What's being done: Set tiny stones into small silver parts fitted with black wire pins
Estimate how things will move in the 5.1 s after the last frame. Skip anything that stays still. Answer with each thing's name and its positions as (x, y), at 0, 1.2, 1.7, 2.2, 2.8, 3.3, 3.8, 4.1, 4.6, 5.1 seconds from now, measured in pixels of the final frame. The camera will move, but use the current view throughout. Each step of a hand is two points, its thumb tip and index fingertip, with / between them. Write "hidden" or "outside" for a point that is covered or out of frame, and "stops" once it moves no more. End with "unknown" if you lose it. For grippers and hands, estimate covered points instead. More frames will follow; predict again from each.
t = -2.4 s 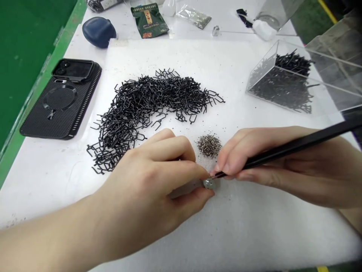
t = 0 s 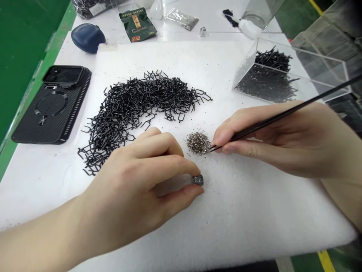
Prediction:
black tweezers: hidden hidden hidden hidden hidden hidden hidden (325, 185) (285, 179) (285, 179)
small silver metal part: (197, 180) (198, 179) (198, 178) (197, 179) (198, 179) (197, 179) (196, 177) (195, 176) (195, 175) (185, 153)
black wire pin: hidden hidden hidden hidden hidden hidden hidden hidden (200, 94) (214, 92)
left hand: (191, 175)/(195, 180) (195, 176)/(196, 179) (196, 176)/(192, 183) (196, 178)/(192, 182) (196, 175)/(193, 181) (197, 175)/(192, 183) (191, 175)/(194, 177) (189, 174)/(195, 175) (190, 176)/(195, 176) (189, 170)/(205, 148)
right hand: (215, 151)/(219, 152) (214, 182)/(217, 187) (215, 179)/(217, 185) (209, 181)/(216, 185) (210, 181)/(214, 189) (210, 181)/(210, 190) (243, 121)/(248, 128) (281, 145)/(252, 153) (210, 95)/(202, 103) (215, 101)/(204, 95)

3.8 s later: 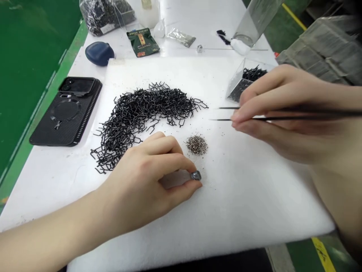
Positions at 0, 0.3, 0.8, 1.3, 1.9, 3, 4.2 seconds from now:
black tweezers: hidden (294, 173) (267, 171) stops
small silver metal part: (196, 175) (195, 174) (195, 172) (187, 151) (181, 138) (180, 132) (183, 144)
black wire pin: hidden hidden (198, 102) (210, 101) (205, 116) (195, 128) (199, 144)
left hand: (191, 173)/(194, 175) (189, 173)/(195, 173) (190, 173)/(195, 173) (190, 167)/(203, 147) (203, 163)/(187, 133) (206, 141)/(184, 125) (208, 163)/(184, 138)
right hand: (232, 125)/(236, 131) (268, 146)/(244, 153) (207, 103)/(200, 110) (212, 108)/(202, 103) (197, 130)/(209, 108) (194, 138)/(218, 89) (198, 145)/(224, 134)

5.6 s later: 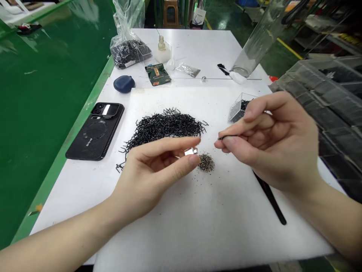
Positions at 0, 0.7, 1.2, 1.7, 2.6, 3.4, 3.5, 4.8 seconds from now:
black tweezers: (266, 191) (266, 191) (266, 191) (286, 134) (221, 239) (226, 242) (223, 242) (224, 239)
small silver metal part: (191, 152) (198, 182) (201, 200) (191, 180) (169, 139) (174, 141) (174, 142) (178, 144)
black wire pin: (224, 138) (263, 98) hidden hidden hidden hidden hidden hidden
left hand: (208, 166)/(204, 145) (205, 199)/(207, 207) (202, 201)/(207, 213) (186, 152)/(176, 138) (187, 133)/(169, 143) (194, 137)/(173, 147) (195, 138)/(172, 146) (200, 141)/(176, 148)
right hand: (214, 144)/(250, 122) (264, 100)/(265, 99) (247, 165)/(254, 153) (278, 154)/(231, 156) (180, 229)/(174, 236) (184, 236)/(176, 233) (183, 234)/(179, 231) (184, 234)/(179, 230)

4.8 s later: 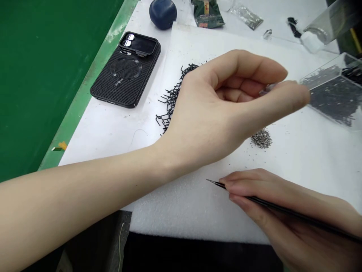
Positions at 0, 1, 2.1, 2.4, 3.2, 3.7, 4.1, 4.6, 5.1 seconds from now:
black tweezers: (287, 214) (312, 191) (312, 191) (314, 192) outside hidden outside (346, 159) (353, 160)
small silver metal part: (267, 90) hidden hidden hidden (271, 95) (265, 178) (265, 172) stops
left hand: (306, 90)/(294, 84) (306, 82)/(317, 90) (297, 93)/(309, 97) (297, 94)/(301, 96) (288, 106)/(295, 97) (255, 169)/(266, 175) (247, 164)/(259, 160) (256, 163)/(261, 170) (255, 175)/(247, 186)
right hand: (232, 200)/(224, 195) (247, 174)/(254, 167) (248, 177)/(252, 170) (246, 177)/(252, 172) unknown

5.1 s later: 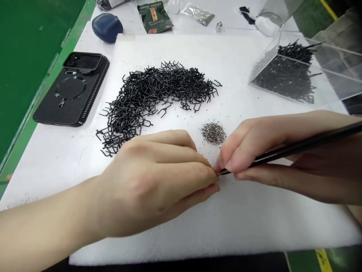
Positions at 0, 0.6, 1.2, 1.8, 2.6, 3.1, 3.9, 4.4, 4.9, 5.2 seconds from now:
black tweezers: (294, 149) (312, 140) (308, 150) (306, 141) (304, 142) (303, 140) (308, 128) (345, 67) (341, 73) (339, 71)
left hand: (206, 180)/(201, 193) (200, 180)/(203, 197) (202, 182)/(197, 199) (205, 178)/(202, 194) (209, 180)/(204, 191) (209, 179)/(206, 193) (209, 178)/(211, 194) (210, 171)/(222, 173) (230, 181)/(237, 166) (203, 167)/(214, 173)
right hand: (227, 178)/(235, 180) (226, 173)/(236, 180) (226, 179)/(232, 185) (224, 176)/(234, 179) (225, 176)/(232, 179) (226, 175)/(233, 180) (228, 171)/(237, 173) (243, 134)/(247, 131) (238, 138)/(241, 133) (238, 138)/(240, 131)

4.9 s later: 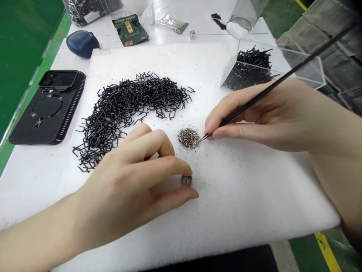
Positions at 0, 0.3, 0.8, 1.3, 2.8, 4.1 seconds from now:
black tweezers: (276, 83) (275, 81) (276, 80) (273, 80) (249, 131) (243, 138)
left hand: (207, 184)/(210, 170) (179, 174)/(188, 179) (180, 173)/(185, 178) (181, 175)/(185, 179) (185, 174)/(182, 180) (184, 173)/(179, 183)
right hand: (208, 143)/(209, 139) (208, 143)/(208, 137) (208, 144)/(210, 138) (204, 144)/(210, 139) (196, 174)/(198, 177) (197, 180)/(199, 180)

